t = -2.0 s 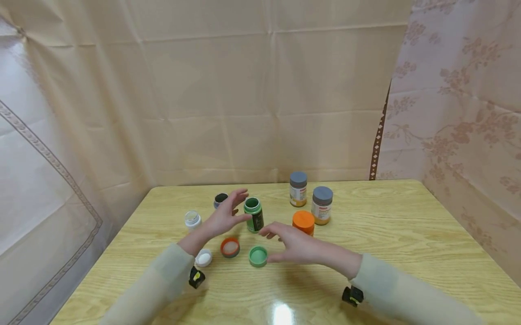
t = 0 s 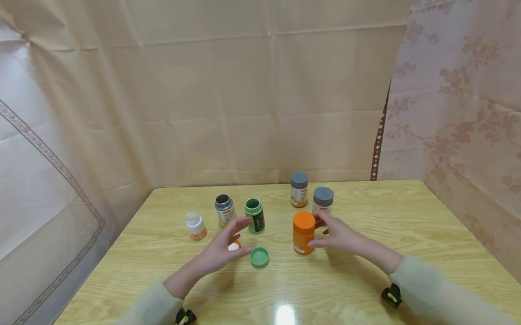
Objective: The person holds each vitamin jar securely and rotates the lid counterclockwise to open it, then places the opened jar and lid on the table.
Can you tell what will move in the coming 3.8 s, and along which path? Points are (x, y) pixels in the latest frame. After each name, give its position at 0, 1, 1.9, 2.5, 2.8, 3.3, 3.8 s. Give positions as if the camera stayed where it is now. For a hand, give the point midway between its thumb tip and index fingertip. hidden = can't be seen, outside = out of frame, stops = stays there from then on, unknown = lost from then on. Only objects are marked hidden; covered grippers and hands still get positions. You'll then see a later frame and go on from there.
orange vitamin jar: (304, 237) (307, 236) (326, 219) (326, 219) (323, 221) stops
orange lid: (304, 220) (305, 219) (307, 207) (306, 211) (304, 215) (303, 218) (301, 219)
left hand: (252, 233) (253, 233) (277, 213) (292, 212) (298, 214) (304, 218) (305, 220)
right hand: (308, 229) (305, 229) (318, 216) (317, 219) (317, 224) stops

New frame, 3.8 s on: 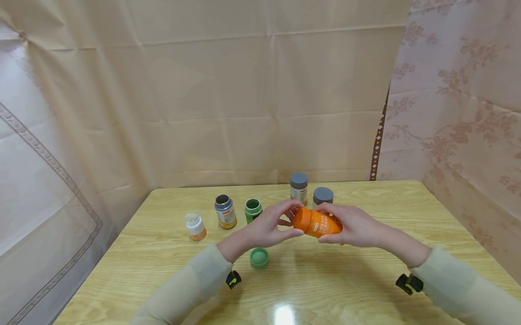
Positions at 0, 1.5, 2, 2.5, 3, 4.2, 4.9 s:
right hand: (316, 228) (319, 221) stops

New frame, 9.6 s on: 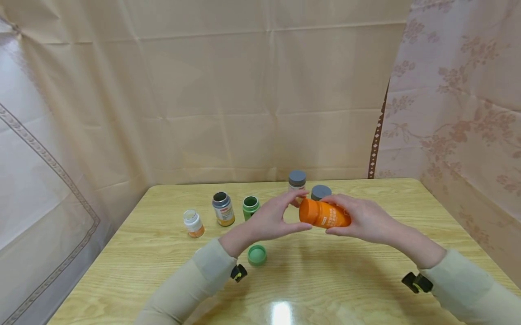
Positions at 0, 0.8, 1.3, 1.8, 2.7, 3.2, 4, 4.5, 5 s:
orange vitamin jar: (330, 216) (331, 215) (338, 214) (356, 203) (380, 193) (380, 196) (376, 205) stops
orange lid: (309, 211) (307, 210) (306, 207) (314, 206) (343, 212) (361, 227) (367, 243) stops
left hand: (311, 209) (310, 211) (308, 208) (316, 208) (345, 213) (363, 229) (368, 243) stops
right hand: (324, 217) (324, 217) (331, 214) (353, 205) (376, 193) (374, 193) (374, 202) stops

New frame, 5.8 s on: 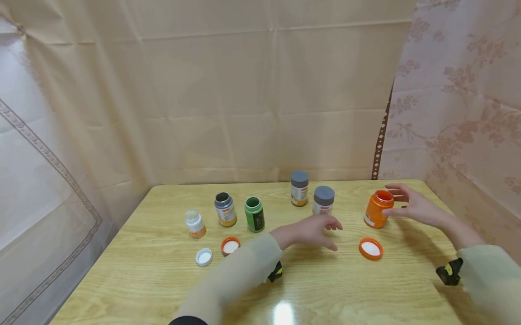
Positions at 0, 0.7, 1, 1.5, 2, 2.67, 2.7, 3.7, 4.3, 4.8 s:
white-labeled jar with gray lid: (323, 203) (323, 203) (323, 203) (323, 203) (323, 203) (322, 206) (322, 206) (330, 205) (339, 199) (344, 201)
left hand: (341, 239) (309, 224) (297, 218) (282, 217) (270, 222) (259, 227) (258, 227) (266, 222) (283, 210) (296, 204)
right hand: (384, 198) (376, 187) (365, 187) (340, 197) (330, 203) (323, 205) (323, 205) (326, 204) (336, 200) (341, 206)

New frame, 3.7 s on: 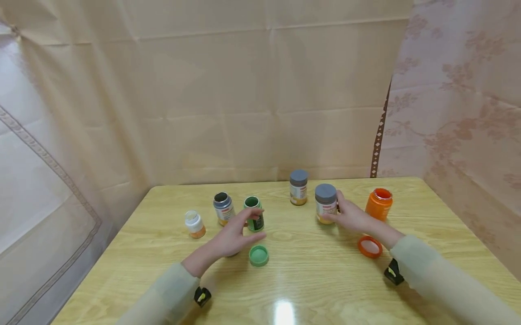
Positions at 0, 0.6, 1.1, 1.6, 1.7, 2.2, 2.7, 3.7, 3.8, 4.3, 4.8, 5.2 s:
white-labeled jar with gray lid: (326, 204) (335, 197) (338, 199) (334, 210) (334, 210) (334, 214) stops
left hand: (265, 221) (282, 209) (295, 203) (310, 202) (312, 203) (318, 208) stops
right hand: (325, 203) (334, 199) (339, 204) (336, 213) (336, 214) (335, 218) stops

